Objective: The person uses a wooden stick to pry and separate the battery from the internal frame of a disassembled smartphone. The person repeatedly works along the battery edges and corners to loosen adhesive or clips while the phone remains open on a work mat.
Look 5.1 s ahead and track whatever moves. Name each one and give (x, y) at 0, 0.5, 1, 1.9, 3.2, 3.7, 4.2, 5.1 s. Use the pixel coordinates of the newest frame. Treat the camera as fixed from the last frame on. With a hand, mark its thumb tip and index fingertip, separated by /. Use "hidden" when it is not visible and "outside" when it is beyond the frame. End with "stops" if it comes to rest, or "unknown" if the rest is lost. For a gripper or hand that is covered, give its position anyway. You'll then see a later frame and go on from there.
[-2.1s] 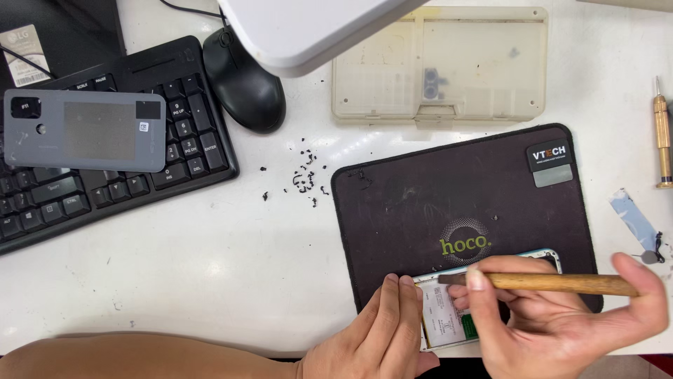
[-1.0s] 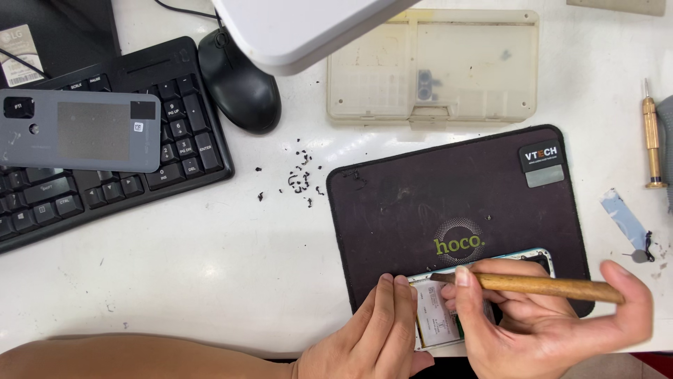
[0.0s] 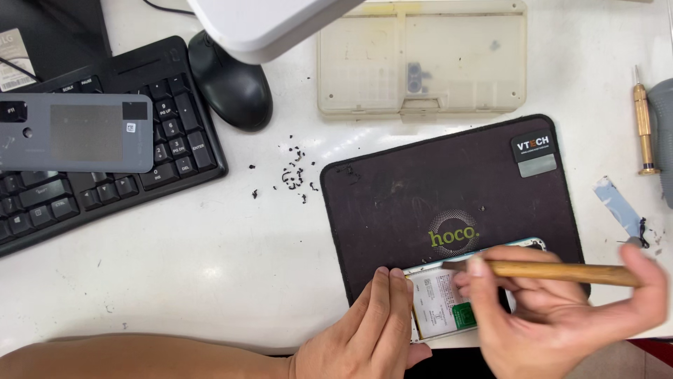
wooden-handled pry tool: (544, 271) (517, 271) (535, 271) (511, 266) (524, 263) (510, 270) (512, 283) (534, 274)
right hand: (493, 259)/(602, 244) (471, 266)/(577, 248) (489, 264)/(597, 244) (460, 261)/(561, 233) (474, 252)/(583, 224) (465, 255)/(565, 237) (464, 256)/(563, 243) (473, 246)/(563, 234)

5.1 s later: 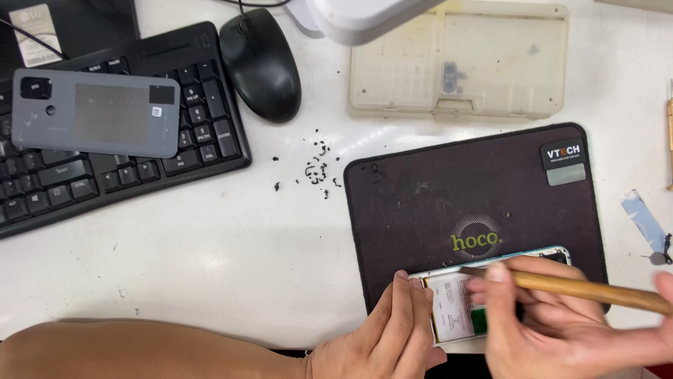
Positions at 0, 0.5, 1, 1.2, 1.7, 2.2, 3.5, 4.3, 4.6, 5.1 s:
wooden-handled pry tool: (568, 286) (523, 278) (540, 283) (524, 293) (505, 295) (534, 284) (543, 281) (532, 281) (545, 277) (532, 276)
left hand: (445, 347)/(415, 288) (446, 346)/(409, 290) (444, 349)/(411, 290) (447, 340)/(414, 287) (424, 333)/(413, 302) (419, 326)/(415, 298) (413, 323)/(407, 317) (418, 327)/(411, 314) (415, 320)/(412, 315) (418, 328)/(411, 314)
right hand: (500, 254)/(604, 246) (476, 263)/(592, 237) (487, 266)/(604, 247) (477, 269)/(599, 261) (469, 268)/(585, 256) (472, 265)/(583, 246) (475, 263)/(600, 247) (479, 268)/(596, 240) (492, 264)/(617, 239) (488, 263)/(605, 232)

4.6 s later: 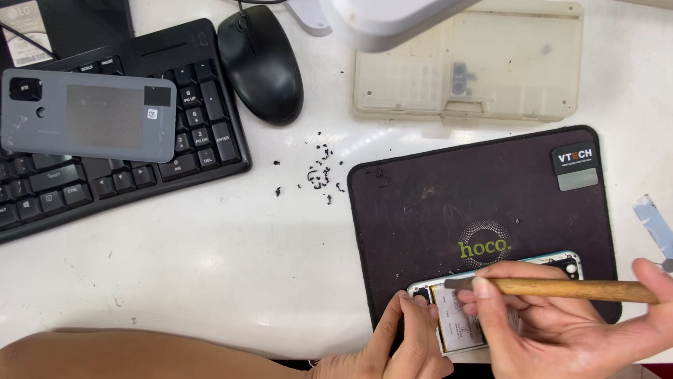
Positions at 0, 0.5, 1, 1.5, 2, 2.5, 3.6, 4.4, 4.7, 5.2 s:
wooden-handled pry tool: (553, 288) (540, 287) (511, 286) (550, 292) (535, 307) (553, 302) (517, 305) (589, 284) (592, 282) (654, 287)
left hand: (420, 329)/(417, 324) (423, 338)/(416, 324) (441, 344)/(418, 305) (441, 357)/(414, 314) (435, 348)/(420, 312) (441, 354)/(414, 311) (444, 360)/(410, 309) (445, 362)/(411, 308) (443, 364)/(411, 309) (442, 359)/(406, 303)
right hand: (498, 273)/(627, 252) (494, 273)/(616, 245) (458, 278)/(564, 249) (495, 272)/(630, 254) (455, 280)/(502, 248) (487, 286)/(618, 276) (464, 283)/(571, 278) (522, 271)/(649, 258) (532, 278)/(669, 266) (579, 265)/outside

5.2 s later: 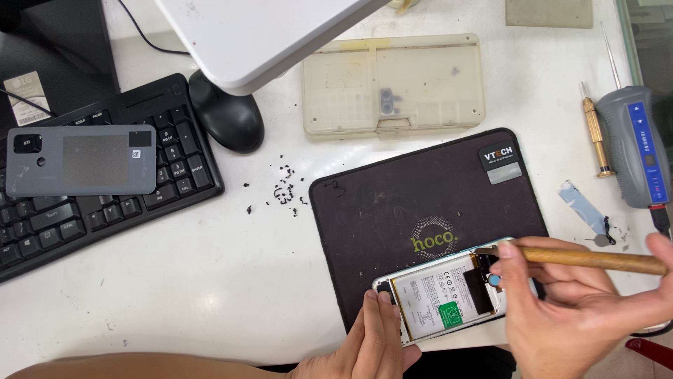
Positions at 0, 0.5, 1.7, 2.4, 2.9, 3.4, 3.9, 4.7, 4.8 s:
wooden-handled pry tool: (573, 257) (585, 250) (573, 242) (557, 241) (561, 241) (549, 239) (523, 257) (517, 253) (549, 255)
left hand: (416, 350)/(379, 302) (416, 358)/(383, 307) (443, 348)/(426, 277) (443, 346)/(427, 276) (442, 344)/(425, 275) (438, 344)/(424, 275) (436, 345)/(424, 274) (433, 348)/(393, 284) (432, 356)/(388, 278)
right hand: (518, 248)/(635, 237) (528, 240)/(646, 219) (521, 237)/(642, 199) (510, 241)/(612, 196) (511, 240)/(611, 200) (503, 243)/(604, 200) (485, 252)/(589, 214) (464, 260)/(577, 218) (491, 259)/(614, 224)

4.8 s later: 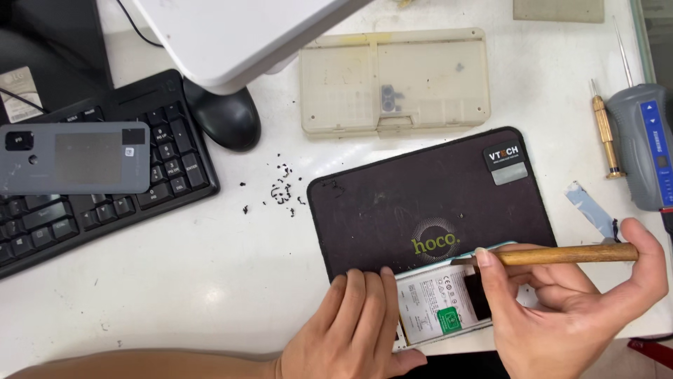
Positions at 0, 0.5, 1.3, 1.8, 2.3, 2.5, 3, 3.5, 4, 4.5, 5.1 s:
wooden-handled pry tool: (547, 255) (606, 280) (526, 280) hidden hidden hidden hidden hidden (478, 260) (528, 271) (607, 287)
opened smartphone with exposed battery: (451, 296) (457, 294) (478, 294) (625, 233) (583, 243) (583, 237) (585, 241) (567, 259) (452, 263) (470, 267) (461, 249)
left hand: (425, 359)/(380, 278) (431, 363)/(399, 290) (387, 351)/(378, 267) (488, 354)/(514, 257) (362, 295)/(351, 202) (366, 324)/(368, 235) (354, 365)/(345, 252) (378, 369)/(370, 261) (414, 320)/(429, 225) (415, 312)/(421, 235) (428, 292)/(447, 244)
right hand: (487, 258)/(615, 223) (556, 271)/(617, 223) (498, 337)/(504, 252) (631, 308)/(556, 237) (652, 264)/(534, 226) (654, 257)/(531, 230) (646, 259)/(529, 243) (608, 284)/(520, 248) (466, 304)/(476, 225) (580, 283)/(556, 242) (551, 282)/(578, 255)

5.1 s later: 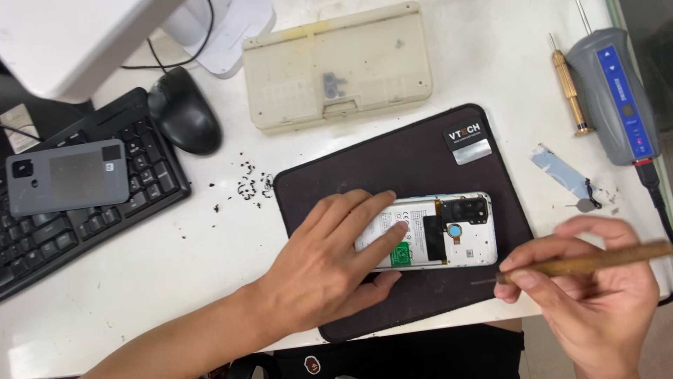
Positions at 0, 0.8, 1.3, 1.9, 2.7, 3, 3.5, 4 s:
wooden-handled pry tool: (584, 263) (583, 272) (572, 276) (567, 268) (551, 262) (559, 265) (548, 264) (531, 266)
right hand: (525, 261)/(552, 231) (525, 249)/(629, 228) (516, 249)/(604, 247) (516, 250)/(610, 235) (502, 245)/(584, 233) (508, 248)/(588, 237) (503, 246)/(588, 231) (490, 249)/(567, 238)

